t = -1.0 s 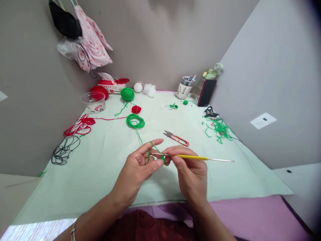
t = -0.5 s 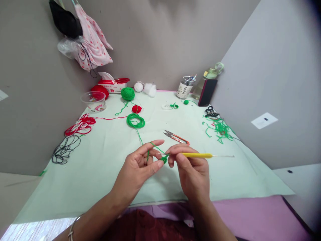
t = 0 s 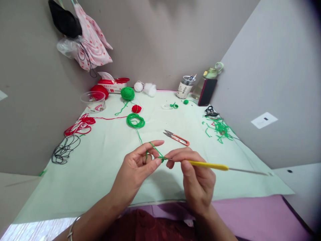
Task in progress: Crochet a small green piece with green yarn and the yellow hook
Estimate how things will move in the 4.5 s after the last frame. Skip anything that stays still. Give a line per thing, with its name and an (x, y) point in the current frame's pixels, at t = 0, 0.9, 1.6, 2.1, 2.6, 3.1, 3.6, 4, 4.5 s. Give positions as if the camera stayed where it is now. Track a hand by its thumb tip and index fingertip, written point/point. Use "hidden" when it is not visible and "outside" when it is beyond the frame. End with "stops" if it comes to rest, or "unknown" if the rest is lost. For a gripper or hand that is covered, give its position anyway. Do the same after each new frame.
yellow crochet hook: (210, 165) (205, 163) (205, 158) (197, 149) (181, 197) (198, 165) (197, 159) (204, 159) (208, 160)
small green crochet piece: (162, 159) (160, 158) (157, 152) (162, 157) (161, 157) (164, 157) (163, 158) (161, 159) (159, 156)
right hand: (182, 160)/(171, 163) (181, 156)/(172, 159) (176, 153)/(168, 153) (180, 149)/(171, 153) (164, 168)/(156, 162) (171, 157)/(162, 158) (174, 153)/(168, 154) (181, 156)/(171, 158) (181, 156)/(172, 157)

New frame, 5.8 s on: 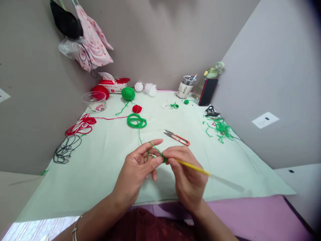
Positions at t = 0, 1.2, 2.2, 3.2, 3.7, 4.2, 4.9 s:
yellow crochet hook: (195, 168) (195, 195) (202, 156) (194, 156) (199, 150) (198, 149) (196, 149)
small green crochet piece: (165, 159) (158, 159) (159, 158) (161, 158) (162, 160) (161, 159) (164, 159)
right hand: (167, 158)/(159, 156) (169, 171)/(159, 167) (179, 155)/(170, 157) (173, 153)/(167, 154) (182, 150)/(173, 155) (182, 149)/(172, 154) (180, 148)/(172, 152)

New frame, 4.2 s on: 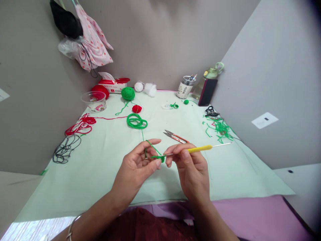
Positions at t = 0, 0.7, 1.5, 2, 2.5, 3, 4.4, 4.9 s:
yellow crochet hook: (198, 149) (196, 149) (173, 134) (177, 131) (178, 164) (178, 179) (187, 183) (172, 151)
small green crochet piece: (161, 159) (165, 159) (155, 130) (153, 130) (145, 148) (146, 155) (148, 163) (147, 165)
left hand: (164, 158)/(161, 143) (164, 158)/(163, 144) (155, 131)/(155, 125) (150, 130)/(149, 124) (133, 130)/(141, 123) (150, 159)/(145, 132) (150, 162)/(148, 139) (149, 165)/(147, 144)
right hand: (182, 149)/(172, 154) (181, 148)/(172, 153) (157, 133)/(158, 132) (154, 132)/(161, 131) (146, 151)/(154, 151) (152, 159)/(151, 160) (161, 168)/(149, 168) (164, 150)/(158, 155)

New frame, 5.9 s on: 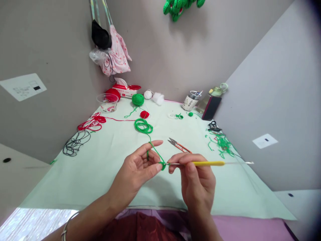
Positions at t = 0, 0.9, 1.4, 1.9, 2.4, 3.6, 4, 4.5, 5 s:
yellow crochet hook: (207, 163) (215, 180) (214, 186) (204, 191) (214, 176) (205, 163) (207, 189) (181, 200) (198, 177)
left hand: (165, 163)/(163, 142) (166, 163)/(163, 140) (166, 162)/(164, 141) (164, 161)/(166, 154) (168, 157)/(166, 142) (167, 162)/(168, 149) (167, 163)/(168, 147) stops
right hand: (187, 161)/(180, 164) (187, 168)/(179, 168) (181, 172)/(175, 171) (176, 172)/(169, 170) (185, 165)/(178, 163) (186, 161)/(178, 163) (178, 173)/(171, 171) (172, 169)/(163, 165) (173, 164)/(165, 162)

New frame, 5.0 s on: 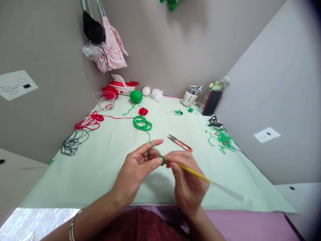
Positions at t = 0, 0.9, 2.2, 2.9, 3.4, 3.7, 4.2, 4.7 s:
yellow crochet hook: (196, 174) (202, 158) (206, 161) (206, 171) (206, 187) (176, 202) (201, 176) (199, 163)
left hand: (167, 157)/(165, 142) (166, 159)/(165, 147) (167, 153)/(167, 145) (164, 160)/(166, 149) (163, 163)/(163, 144) (171, 163)/(168, 147) (170, 160)/(166, 142) (169, 157)/(169, 146)
right hand: (170, 162)/(162, 160) (185, 157)/(176, 159) (183, 157)/(176, 157) (181, 163)/(172, 164) (177, 172)/(166, 172) (169, 168)/(157, 167) (172, 163)/(164, 162) (180, 156)/(172, 157)

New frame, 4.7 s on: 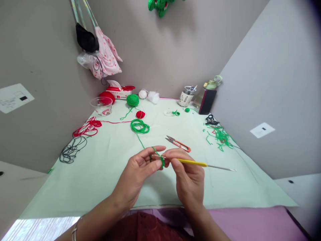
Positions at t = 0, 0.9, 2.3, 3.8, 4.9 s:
yellow crochet hook: (193, 163) (194, 193) (194, 157) (193, 169) (197, 159)
right hand: (175, 157)/(167, 158) (169, 172)/(158, 169) (178, 155)/(171, 158) (175, 162)/(165, 163) (182, 158)/(171, 161)

